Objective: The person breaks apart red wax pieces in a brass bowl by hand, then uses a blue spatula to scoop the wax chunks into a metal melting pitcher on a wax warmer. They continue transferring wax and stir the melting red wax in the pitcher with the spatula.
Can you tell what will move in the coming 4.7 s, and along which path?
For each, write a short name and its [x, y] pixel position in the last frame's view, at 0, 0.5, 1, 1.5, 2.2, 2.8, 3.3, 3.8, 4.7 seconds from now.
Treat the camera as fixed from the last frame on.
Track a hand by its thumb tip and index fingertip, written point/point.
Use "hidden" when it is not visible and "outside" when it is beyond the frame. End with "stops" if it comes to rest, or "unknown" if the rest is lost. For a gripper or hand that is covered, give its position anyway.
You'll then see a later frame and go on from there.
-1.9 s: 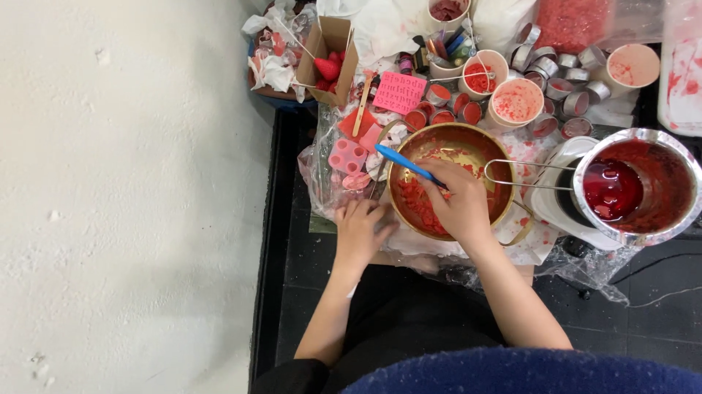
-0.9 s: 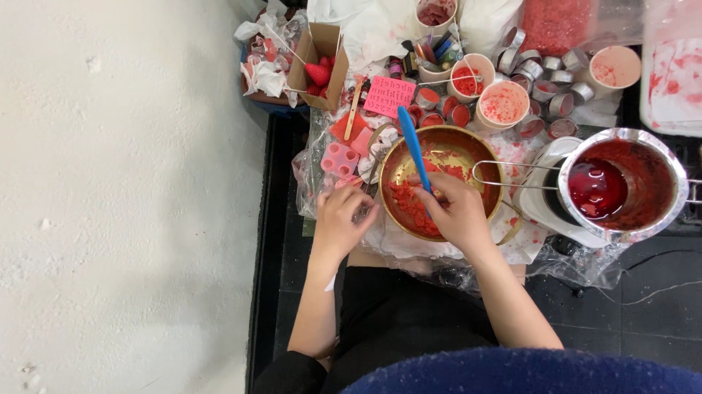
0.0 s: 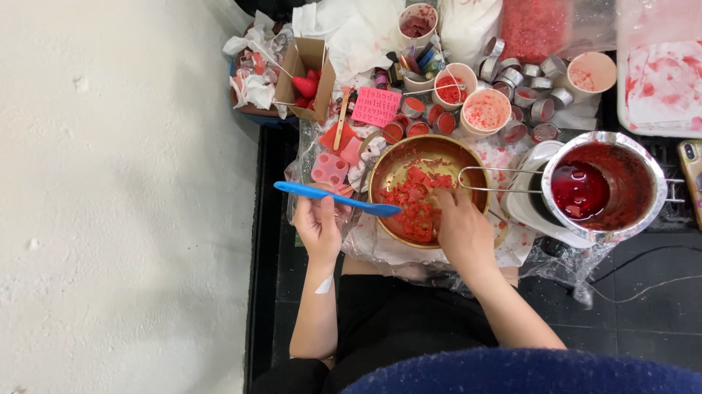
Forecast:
blue silicone spatula: [338, 199] [327, 199] [284, 197] [287, 193] [398, 204] [458, 230] [470, 219] [508, 188] [561, 127]
brass bowl with red wax pieces: [428, 190] [428, 190] [428, 190] [428, 190] [428, 190] [434, 196] [419, 183] [347, 125] [359, 4]
plain wooden stir stick: hidden [431, 204] [403, 182] [391, 174] [375, 164] stops
left hand: [328, 196]/[330, 191] [316, 196]/[320, 190] [265, 203]/[269, 194] [272, 197]/[277, 191] [393, 217]/[396, 200] [377, 153]/[369, 144] [360, 151]/[353, 152] [266, 114]/[274, 117] [364, 60]/[351, 60]
right hand: [436, 217]/[437, 192] [436, 209]/[437, 195] [403, 199]/[401, 190] [383, 207]/[386, 196] [420, 215]/[420, 187] [447, 232]/[447, 223] [467, 219]/[461, 210] [515, 190]/[504, 187] [564, 152]/[550, 119]

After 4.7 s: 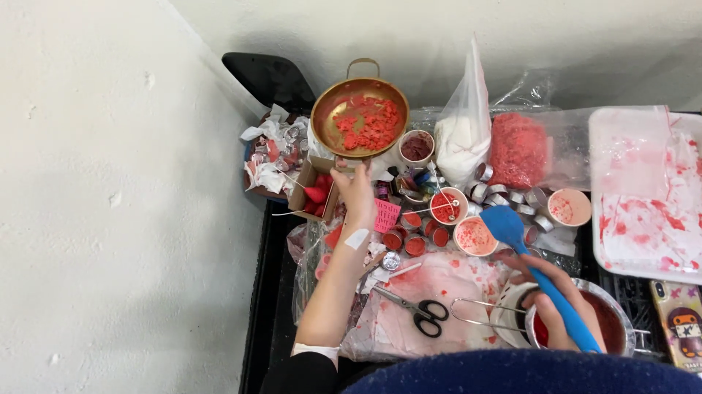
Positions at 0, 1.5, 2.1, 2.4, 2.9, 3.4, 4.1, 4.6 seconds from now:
blue silicone spatula: [537, 274] [503, 191] [673, 311] [667, 359] [644, 354] [660, 342] [621, 294] [653, 361]
left hand: [362, 165]/[349, 162] [366, 183]/[365, 170] [484, 310]/[478, 269] [505, 328]/[507, 282] [504, 326]/[514, 296] [494, 329]/[504, 298] [494, 328]/[504, 298] [502, 328]/[505, 296]
right hand: [540, 300]/[528, 263] [507, 202]/[500, 189] outside/[671, 310] [672, 353]/[672, 353] [639, 356]/[633, 346] [657, 333]/[662, 332] [624, 293]/[625, 289] [637, 352]/[645, 356]

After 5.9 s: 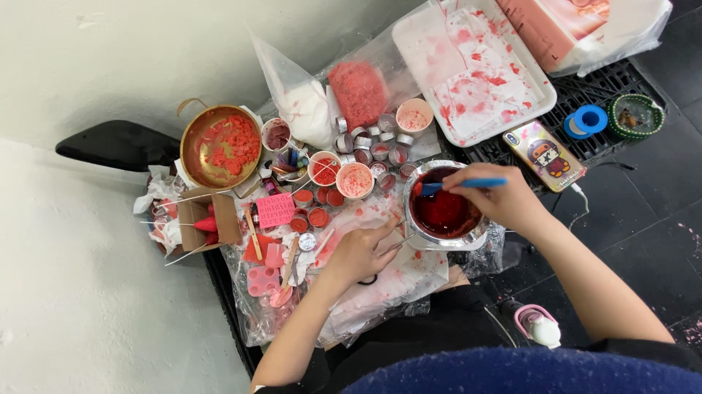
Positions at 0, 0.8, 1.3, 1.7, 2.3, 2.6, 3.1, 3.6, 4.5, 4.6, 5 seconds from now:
blue silicone spatula: [461, 185] [494, 221] [494, 225] [500, 195] [493, 201] [499, 201] [495, 227] [465, 219] [506, 212] [506, 223] [493, 201]
left hand: [395, 253]/[399, 218] [405, 246]/[397, 219] [404, 246]/[398, 219] [405, 244]/[398, 217] [407, 245]/[400, 218] [410, 245]/[400, 217] [412, 243]/[401, 218] [412, 250]/[405, 219] stops
right hand: [457, 190]/[452, 183] [478, 215]/[487, 222] [480, 209]/[487, 218] [487, 199]/[497, 186] [479, 213]/[487, 203] [485, 205]/[498, 198] [484, 222]/[503, 223] [451, 203]/[451, 219] [493, 211]/[503, 211] [494, 226]/[503, 225] [498, 188]/[484, 200]

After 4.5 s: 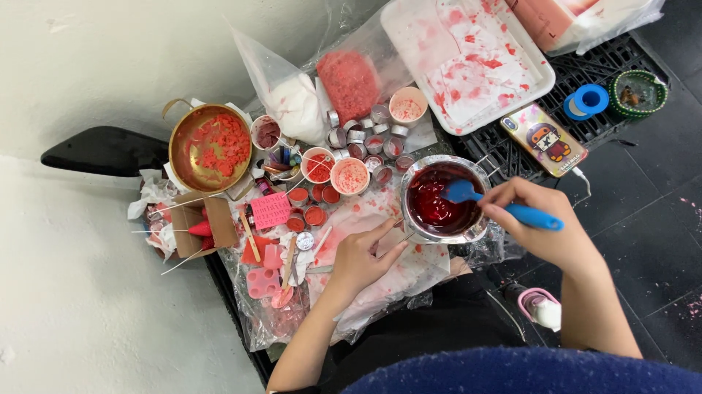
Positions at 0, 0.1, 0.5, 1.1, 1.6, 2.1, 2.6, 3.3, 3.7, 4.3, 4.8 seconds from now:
blue silicone spatula: [500, 205] [500, 217] [487, 194] [484, 210] [477, 222] [443, 230] [452, 208] [496, 196] [509, 225] [486, 228] [461, 209]
left hand: [405, 247]/[395, 220] [405, 247]/[394, 219] [404, 247]/[395, 219] [405, 247]/[395, 219] [405, 248]/[394, 221] [390, 253]/[395, 221] [388, 254]/[395, 219] [400, 247]/[393, 216] [402, 242]/[390, 216] [404, 243]/[394, 217] [405, 247]/[397, 220]
right hand: [487, 205]/[497, 204] [489, 220]/[497, 219] [491, 181]/[478, 193] [482, 207]/[476, 209] [463, 230]/[466, 214] [425, 248]/[437, 238] [431, 209]/[434, 207] [484, 206]/[484, 201] [497, 220]/[495, 234] [483, 210]/[480, 230] [449, 208]/[449, 217]

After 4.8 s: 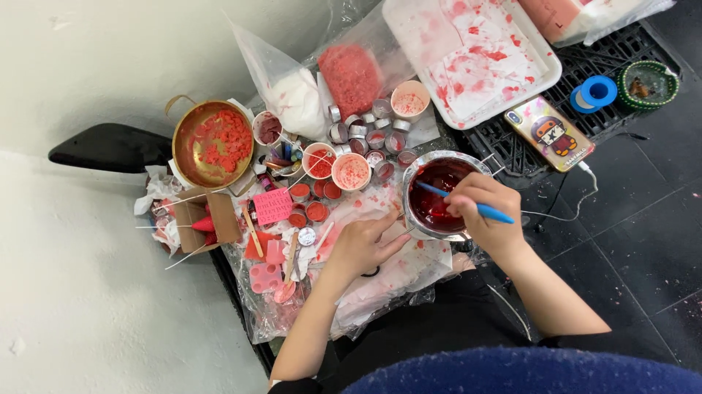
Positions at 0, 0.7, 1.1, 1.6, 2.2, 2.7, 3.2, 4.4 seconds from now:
blue silicone spatula: [463, 201] [479, 171] [448, 183] [482, 181] [469, 188] [489, 185] [505, 201] [501, 216]
right hand: [450, 200]/[450, 210] [476, 170]/[466, 173] [443, 185]/[440, 193] [476, 179]/[467, 180] [452, 208]/[464, 195] [466, 187]/[488, 189] [501, 168]/[501, 208] [508, 215]/[502, 233]

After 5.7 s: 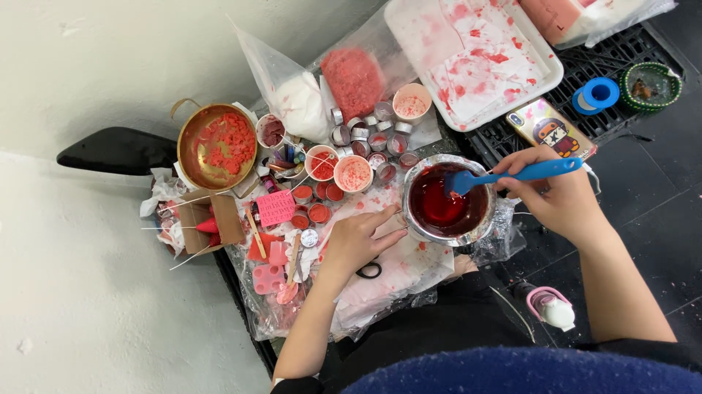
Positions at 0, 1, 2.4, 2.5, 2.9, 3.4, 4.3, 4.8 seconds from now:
blue silicone spatula: [511, 175] [493, 201] [475, 174] [472, 173] [516, 195] [508, 192] [501, 187] [484, 177]
left hand: [402, 233]/[394, 206] [403, 234]/[393, 210] [393, 245]/[398, 214] [394, 243]/[398, 214] [395, 240]/[396, 212] [396, 242]/[397, 214] [393, 243]/[397, 212] [389, 249]/[399, 215]
right hand: [505, 180]/[515, 168] [479, 216]/[501, 206] [473, 175]/[477, 168] [469, 176]/[472, 169] [500, 182]/[511, 192] [491, 195]/[500, 193] [489, 187]/[499, 181] [478, 178]/[484, 170]

